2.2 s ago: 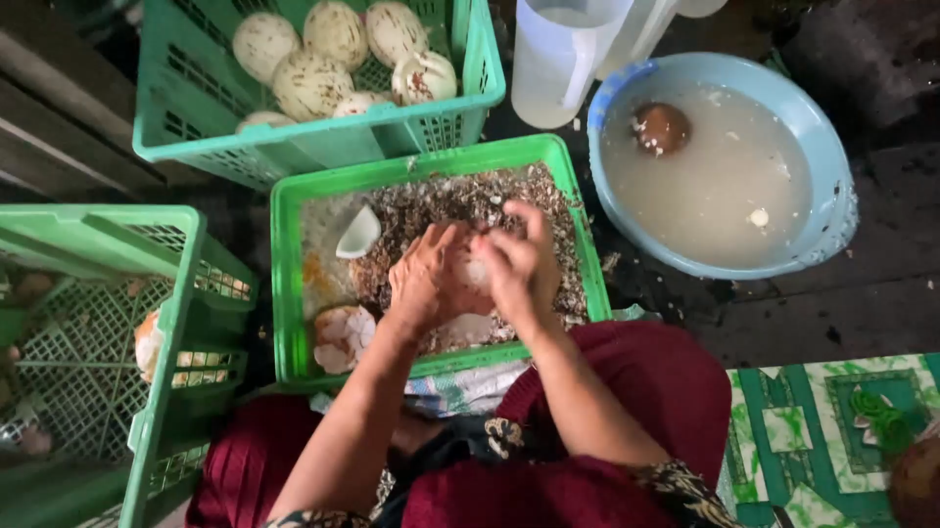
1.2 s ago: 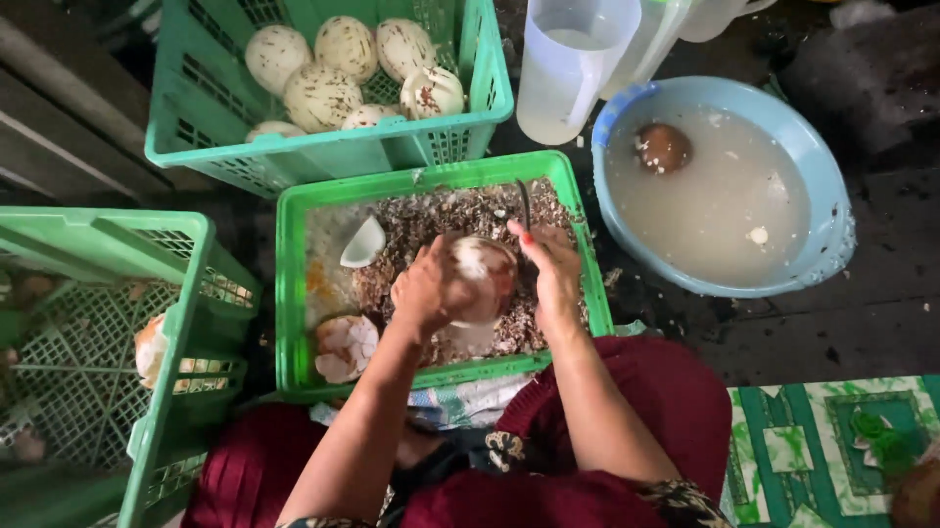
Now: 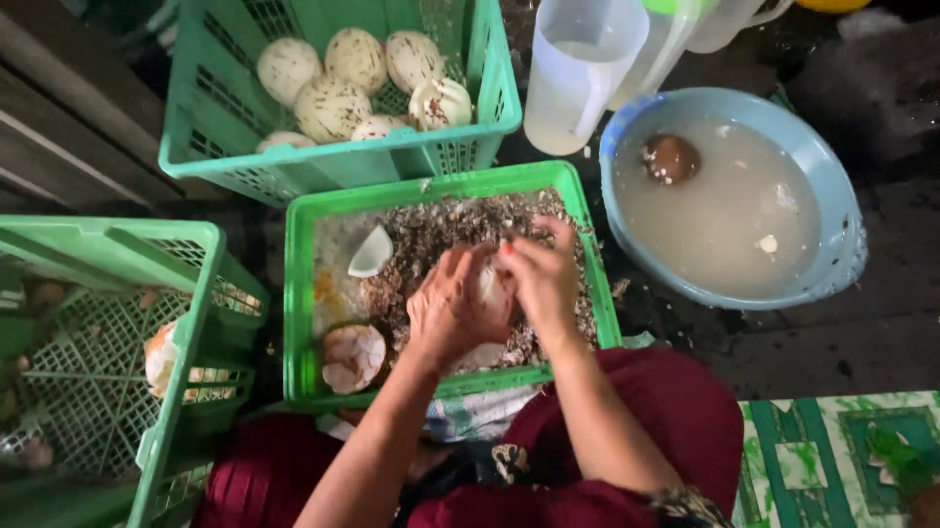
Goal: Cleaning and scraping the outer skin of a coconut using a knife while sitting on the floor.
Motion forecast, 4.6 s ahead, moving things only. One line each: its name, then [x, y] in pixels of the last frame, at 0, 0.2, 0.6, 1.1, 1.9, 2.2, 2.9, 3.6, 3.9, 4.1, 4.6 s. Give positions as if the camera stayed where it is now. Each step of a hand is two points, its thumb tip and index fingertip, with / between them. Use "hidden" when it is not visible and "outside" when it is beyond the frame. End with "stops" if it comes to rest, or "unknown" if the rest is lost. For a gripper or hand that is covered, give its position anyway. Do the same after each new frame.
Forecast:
partly peeled coconut: [483, 293] [486, 284] [483, 287] [484, 291] [489, 287] [488, 294] [486, 289] [487, 291] [487, 284] [488, 275] [482, 286]
small dark peeling knife: [496, 235] [480, 227] [522, 250] [467, 285] [498, 219] [498, 229] [517, 242] [517, 237] [516, 227] [509, 215] [505, 254]
left hand: [504, 299]/[495, 245] [506, 301]/[488, 240] [485, 309]/[454, 226] [504, 323]/[487, 246] [473, 268]/[488, 219] [486, 276]/[486, 227] [510, 330]/[478, 240] [478, 298]/[482, 238] [478, 288]/[482, 240] [471, 249]/[489, 206] [499, 300]/[492, 239]
right hand: [498, 248]/[504, 245] [484, 250]/[498, 245] [523, 247]/[524, 242] [474, 300]/[477, 282] [500, 241]/[501, 232] [496, 246]/[500, 239] [511, 252]/[508, 237] [515, 257]/[506, 249] [514, 250]/[513, 238] [505, 237]/[511, 229] [481, 274]/[481, 269]

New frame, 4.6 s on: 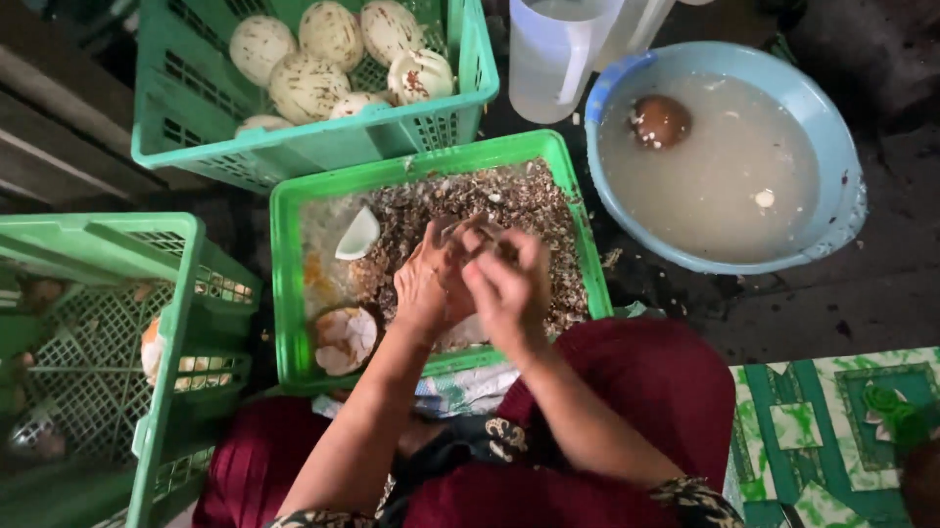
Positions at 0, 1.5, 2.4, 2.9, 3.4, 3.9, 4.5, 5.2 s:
partly peeled coconut: [467, 273] [475, 274] [473, 274] [465, 275] [483, 284] [475, 280] [469, 270] [464, 268]
small dark peeling knife: [488, 239] [492, 215] [512, 194] [480, 223] [502, 221] [495, 218] [447, 254] [513, 212]
left hand: [485, 286]/[475, 225] [509, 301]/[477, 230] [488, 294]/[461, 235] [481, 306]/[454, 230] [504, 318]/[479, 254] [500, 298]/[465, 246] [489, 282]/[468, 225] [485, 306]/[466, 218]
right hand: [465, 260]/[465, 256] [481, 239]/[482, 218] [505, 217]/[509, 215] [467, 247]/[471, 254] [509, 241]/[517, 236] [484, 237]/[482, 251] [464, 268]/[462, 249] [511, 231]/[506, 227]

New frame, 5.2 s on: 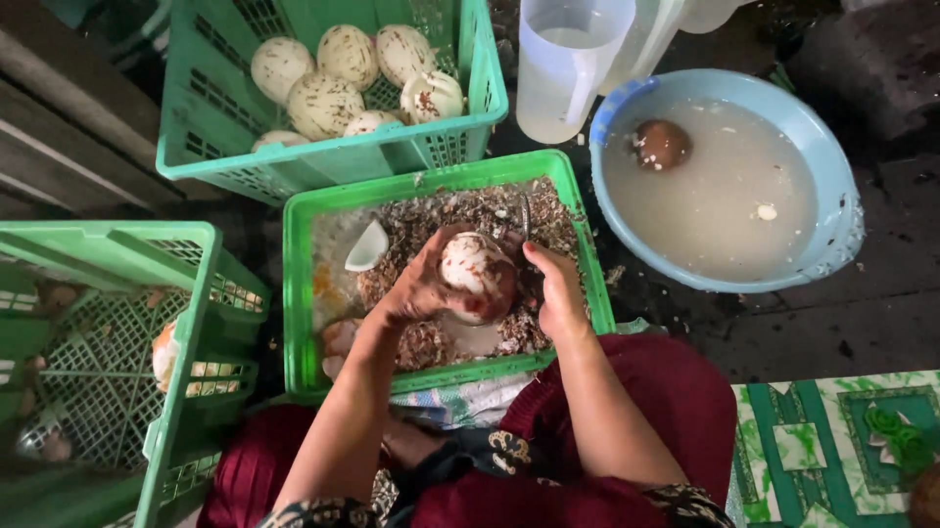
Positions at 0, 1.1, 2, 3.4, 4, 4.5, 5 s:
small dark peeling knife: [526, 223] [460, 264] [496, 206] [504, 215] [516, 208] [505, 242] [513, 215]
left hand: [496, 313]/[480, 227] [508, 302]/[479, 233] [521, 309]/[481, 241] [521, 308]/[476, 241] [521, 305]/[450, 240] [522, 308]/[454, 241] [526, 313]/[463, 237]
right hand: [523, 241]/[518, 237] [479, 277]/[474, 258] [495, 227]/[507, 227] [508, 236]/[509, 236] [517, 236]/[509, 225] [483, 254]/[483, 259] [519, 240]/[515, 242]

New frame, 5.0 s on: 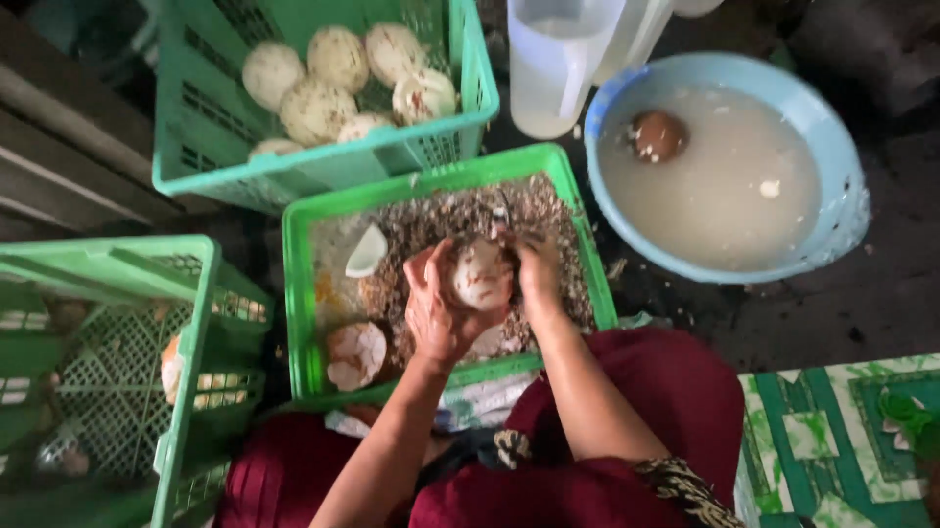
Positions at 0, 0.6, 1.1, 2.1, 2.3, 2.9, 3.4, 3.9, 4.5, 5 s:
small dark peeling knife: [502, 214] [489, 234] [505, 220] [509, 209] [475, 233] [464, 248] [505, 209] [457, 243] [449, 263] [499, 209]
left hand: [518, 313]/[452, 239] [516, 320]/[451, 239] [516, 310]/[444, 239] [486, 299]/[466, 230] [484, 289]/[456, 233] [483, 284]/[474, 229] [478, 300]/[469, 232] [498, 307]/[470, 255] [491, 282]/[480, 235] [489, 279]/[481, 228]
right hand: [510, 238]/[505, 241] [475, 241]/[475, 245] [502, 239]/[490, 245] [507, 231]/[497, 226] [468, 253]/[469, 257] [475, 265]/[471, 255] [490, 228]/[515, 223] [472, 263]/[469, 248] [466, 275]/[471, 270] [503, 220]/[499, 223]

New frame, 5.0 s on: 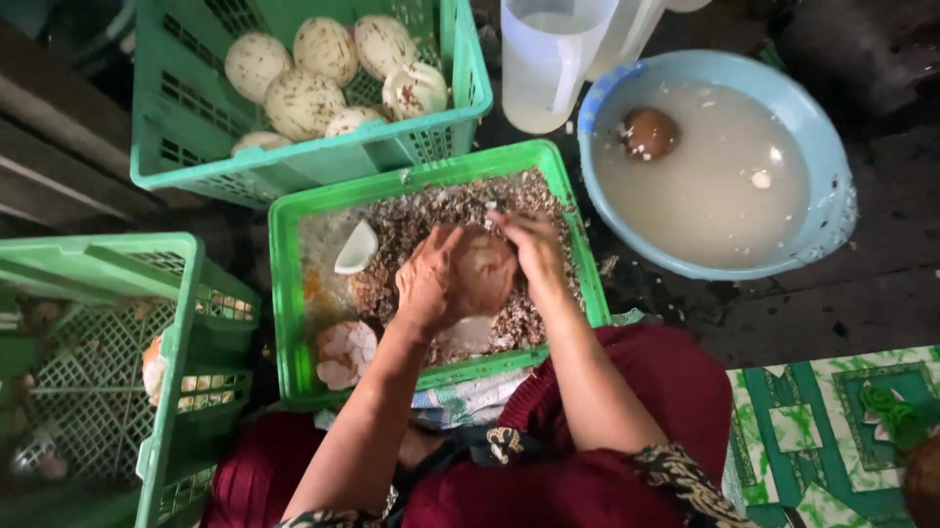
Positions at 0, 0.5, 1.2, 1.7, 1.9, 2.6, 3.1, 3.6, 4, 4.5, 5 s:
small dark peeling knife: [492, 210] [444, 231] [460, 253] [506, 212] [514, 224] [479, 223] [449, 243] [488, 194] [485, 210] [525, 217] [516, 208]
left hand: [482, 279]/[474, 228] [505, 301]/[468, 235] [490, 303]/[468, 239] [490, 305]/[464, 226] [478, 288]/[437, 218] [505, 307]/[471, 231] [492, 295]/[474, 252] [492, 313]/[477, 237] [490, 305]/[472, 226] [493, 305]/[456, 221] [499, 317]/[467, 231]
right hand: [496, 220]/[492, 224] [457, 253]/[456, 236] [478, 265]/[476, 248] [504, 231]/[505, 234] [507, 244]/[502, 235] [470, 233]/[470, 246] [464, 259]/[469, 258] [491, 216]/[489, 209] [473, 238]/[479, 244] [519, 223]/[509, 219] [515, 219]/[501, 212]

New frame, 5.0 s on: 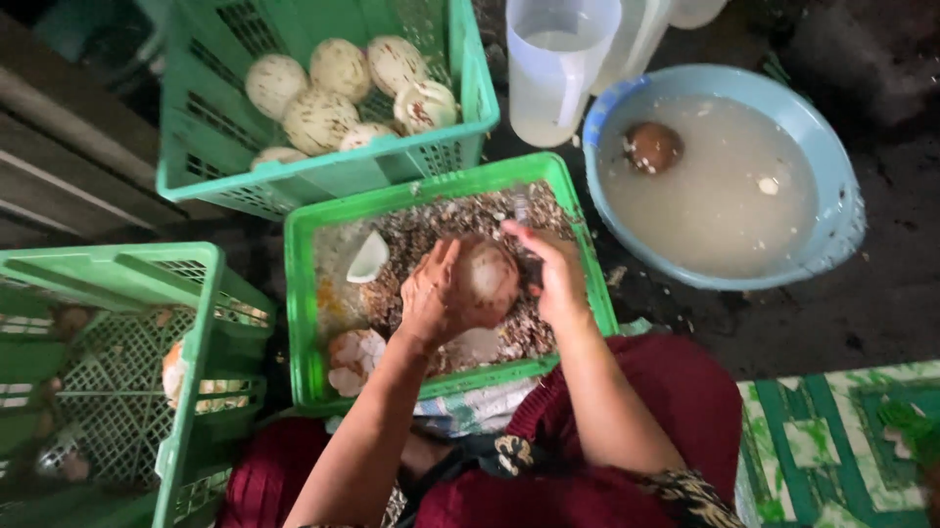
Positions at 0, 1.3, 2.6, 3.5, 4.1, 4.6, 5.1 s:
small dark peeling knife: [521, 217] [507, 229] [494, 215] [476, 267] [457, 272] [491, 229] [481, 233]
left hand: [505, 323]/[473, 239] [462, 300]/[453, 229] [506, 329]/[476, 243] [482, 289]/[454, 238] [500, 306]/[468, 251] [499, 323]/[471, 240] [488, 331]/[473, 249]
right hand: [521, 227]/[507, 221] [507, 244]/[500, 238] [493, 234]/[485, 232] [468, 285]/[474, 283] [469, 288]/[466, 277] [487, 233]/[501, 230] [482, 257]/[488, 257]

